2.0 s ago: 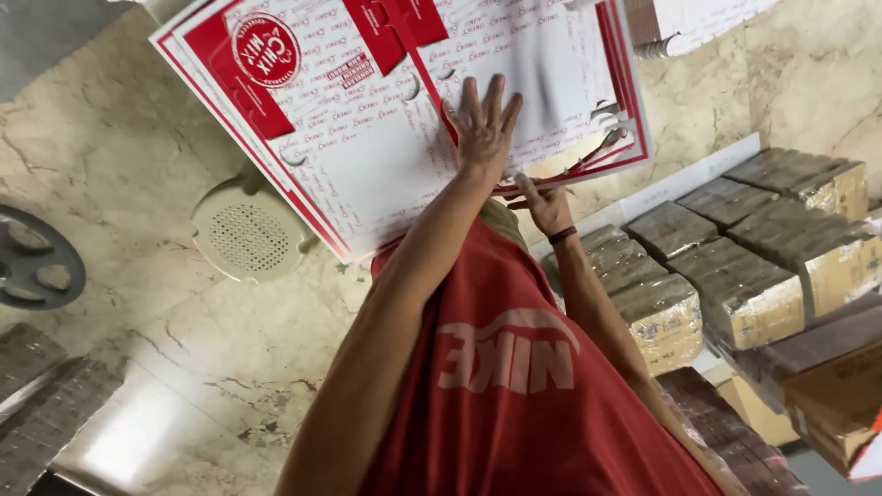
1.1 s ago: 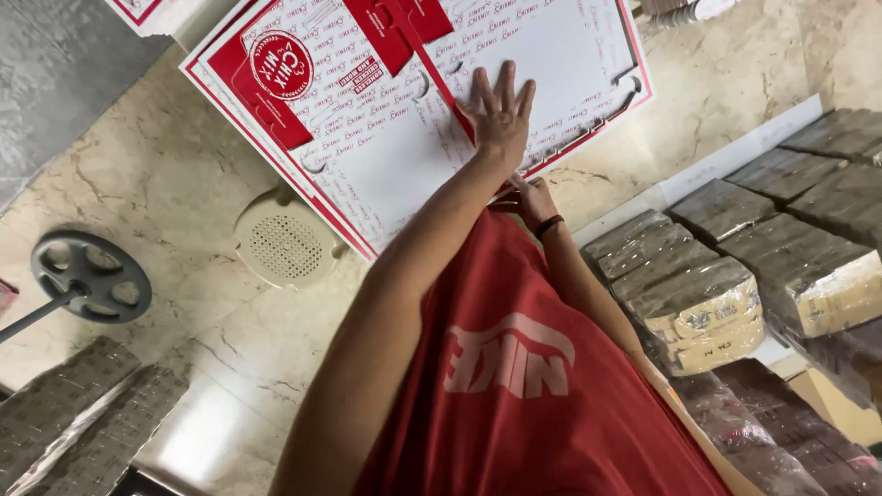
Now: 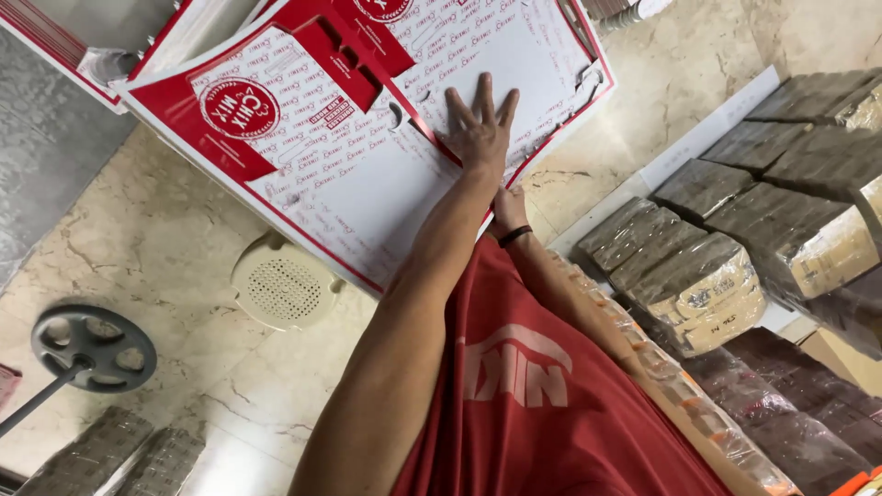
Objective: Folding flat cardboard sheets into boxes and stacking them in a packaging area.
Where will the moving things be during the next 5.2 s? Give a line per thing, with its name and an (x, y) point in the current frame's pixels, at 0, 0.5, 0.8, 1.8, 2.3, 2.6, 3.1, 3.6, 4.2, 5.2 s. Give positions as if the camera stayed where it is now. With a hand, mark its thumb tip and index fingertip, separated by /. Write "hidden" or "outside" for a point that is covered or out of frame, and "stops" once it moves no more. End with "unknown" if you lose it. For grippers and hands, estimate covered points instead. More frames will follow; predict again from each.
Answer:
red and white cardboard offcut frames: (386, 83) (387, 93) (393, 91) (435, 88) (428, 88) (421, 86) (394, 116) (393, 94) (465, 47) (451, 9)
bunch of Chix Mix box blanks: (475, 48) (462, 42) (479, 39) (517, 26) (493, 26) (499, 23) (484, 38) (515, 8) outside outside
bunch of Chix Mix box blanks: (314, 149) (314, 149) (314, 149) (314, 149) (314, 149) (314, 149) (314, 149) (314, 149) (360, 145) (349, 158)
left hand: (478, 145)/(513, 89) (481, 139)/(515, 95) (483, 135)/(516, 90) outside/(518, 19) (478, 33)/(473, 38) (462, 60)/(461, 55) (402, 117)/(420, 140) (414, 95)/(425, 121) (500, 26)/(506, 57) outside
right hand: (491, 192)/(508, 200) (484, 202)/(492, 207) (489, 196)/(485, 212) (556, 128)/(542, 116) (590, 85)/(596, 78) (591, 74)/(588, 77) (591, 76)/(585, 69) (606, 64)/(601, 64) (673, 27)/(667, 31) outside

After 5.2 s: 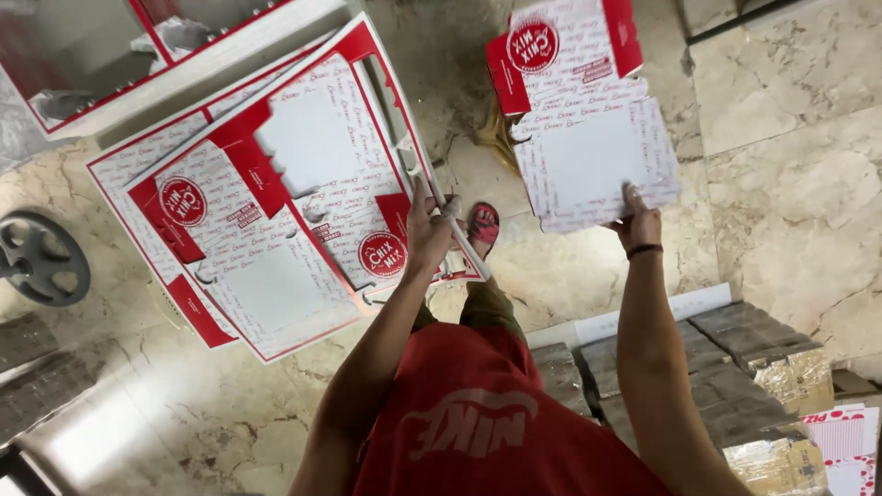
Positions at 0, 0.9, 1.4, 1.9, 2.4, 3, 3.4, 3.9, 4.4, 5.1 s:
red and white cardboard offcut frames: (292, 204) (300, 197) (296, 201) (305, 195) (297, 199) (256, 229) (229, 240) (247, 238) (268, 239) (273, 233)
bunch of Chix Mix box blanks: (234, 245) (225, 238) (231, 237) (285, 214) (291, 209) (265, 218) (262, 223) (278, 216) (267, 228) (263, 223)
left hand: (456, 202)/(415, 179) (453, 208)/(427, 180) (425, 241)/(418, 222) (267, 340)/(275, 330) (252, 358)/(243, 335) (190, 373)/(176, 347) (170, 375)/(168, 344) (184, 363)/(174, 335) (306, 301)/(246, 261) (282, 319)/(251, 272)
right hand: (631, 180)/(630, 189) (624, 180)/(615, 192) (586, 218)/(578, 223) (468, 228)/(501, 207) (478, 254)/(493, 241) (436, 289)/(447, 287) (416, 302)/(420, 306) (443, 301)/(468, 282) (308, 323)/(306, 318) (305, 331)/(316, 340)

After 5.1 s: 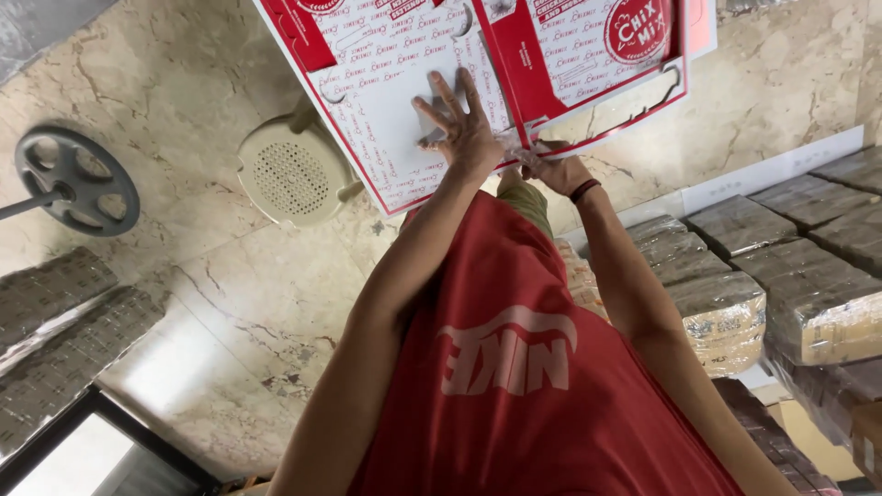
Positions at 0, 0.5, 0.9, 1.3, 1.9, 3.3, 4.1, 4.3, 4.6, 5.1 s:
red and white cardboard offcut frames: (478, 14) (476, 14) (485, 40) (490, 90) (504, 115) outside stops
bunch of Chix Mix box blanks: (393, 58) (388, 54) (402, 71) (398, 96) (405, 111) (381, 30) (384, 28) (390, 33) (382, 24) (389, 24)
left hand: (480, 143)/(459, 68) (452, 143)/(464, 75) (402, 164)/(442, 122) (396, 161)/(440, 129) (374, 162)/(428, 132) (356, 134)/(332, 75) (331, 112)/(334, 81) (329, 119)/(338, 88) (338, 101)/(301, 54) (319, 77)/(317, 60)
right hand: (518, 150)/(520, 166) (516, 163)/(520, 186) (461, 181)/(450, 181) (408, 197)/(408, 205) (384, 209)/(385, 227) (680, 45)/(718, 3) outside outside outside outside

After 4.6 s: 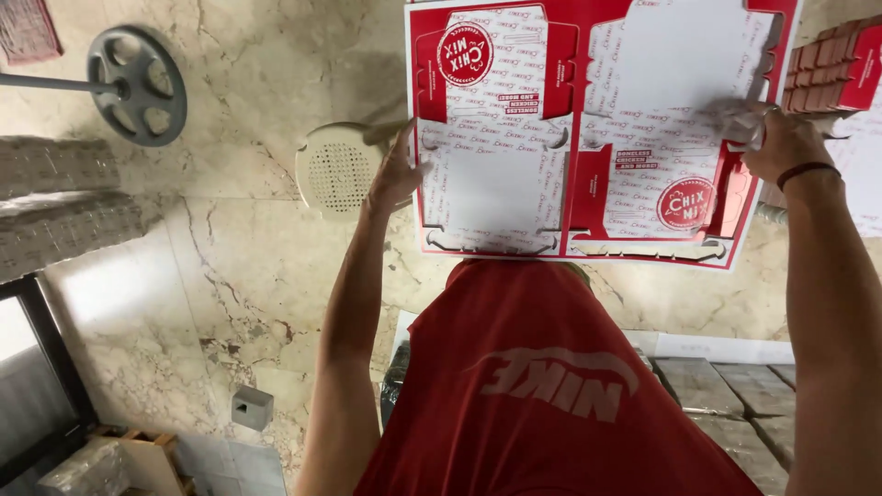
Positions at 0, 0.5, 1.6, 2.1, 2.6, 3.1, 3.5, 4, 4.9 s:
red and white cardboard offcut frames: (577, 124) (576, 124) (614, 111) (585, 126) stops
left hand: (428, 161)/(419, 115) (419, 133)/(423, 118) (404, 86)/(422, 65) (434, 117)/(445, 104) (433, 124)/(436, 105) stops
right hand: (752, 160)/(755, 119) (770, 156)/(753, 117) (868, 144)/(868, 92) (750, 166)/(756, 118) (756, 161)/(758, 122) (747, 168)/(761, 117) (743, 171)/(766, 124) (763, 162)/(781, 121) (742, 172)/(761, 122)

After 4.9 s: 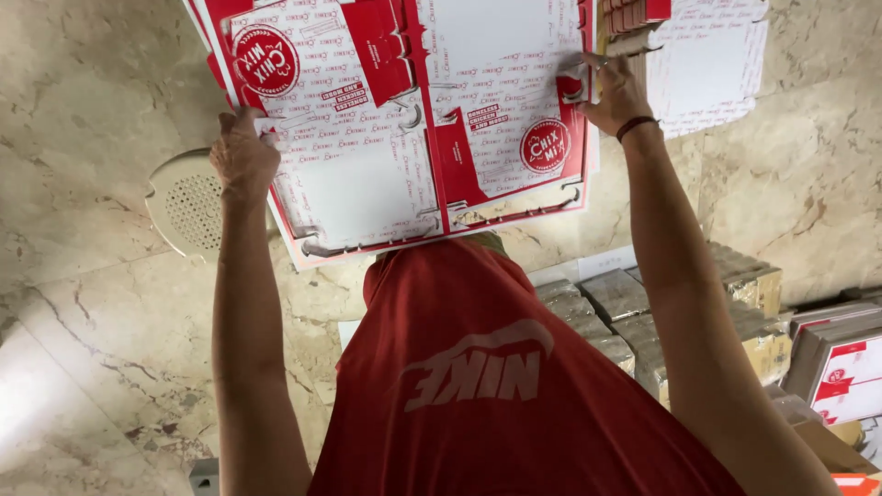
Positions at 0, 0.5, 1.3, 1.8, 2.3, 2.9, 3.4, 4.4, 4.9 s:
red and white cardboard offcut frames: (426, 106) (428, 112) (427, 107) (427, 111) (428, 110) (425, 114) (423, 117) (452, 57) (418, 100)
left hand: (269, 140)/(261, 118) (269, 142)/(265, 122) (263, 141)/(264, 121) (271, 138)/(265, 121) (273, 145)/(269, 123) (270, 143)/(264, 121) (254, 140)/(253, 120) (35, 76)/(10, 54) (259, 136)/(255, 121)
right hand: (580, 111)/(580, 59) (583, 112)/(584, 67) (614, 123)/(609, 69) (575, 115)/(576, 73) (598, 111)/(575, 59) (579, 116)/(595, 53) (595, 172)/(608, 158) unknown

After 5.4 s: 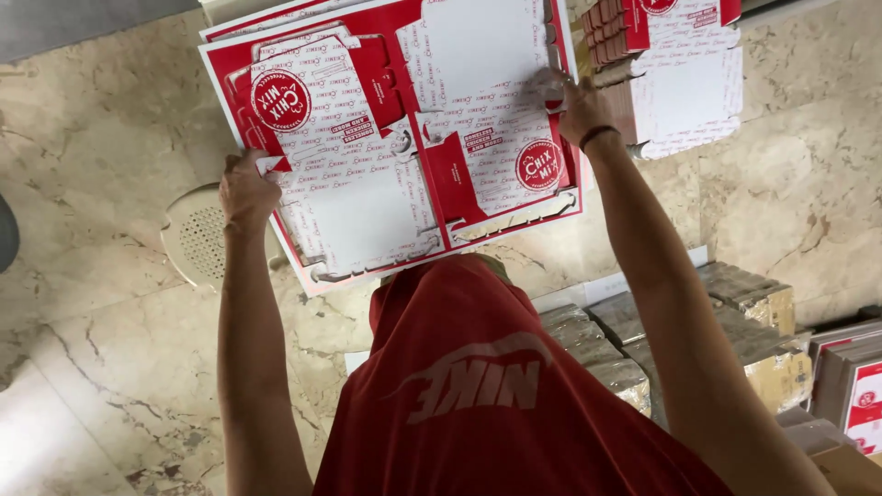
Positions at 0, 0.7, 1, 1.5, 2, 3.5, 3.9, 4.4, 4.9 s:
red and white cardboard offcut frames: (415, 131) (399, 15) outside outside outside outside stops
bunch of Chix Mix box blanks: (342, 152) (342, 152) (342, 152) (342, 152) (342, 152) (342, 152) (342, 152) (340, 153) (347, 184)
left hand: (273, 175)/(270, 157) (166, 72)/(171, 49) outside outside outside outside outside (328, 241)/(283, 230) (348, 267)/(324, 243)
right hand: (576, 123)/(552, 69) outside outside outside outside outside outside (424, 209)/(423, 170) (434, 232)/(427, 208)

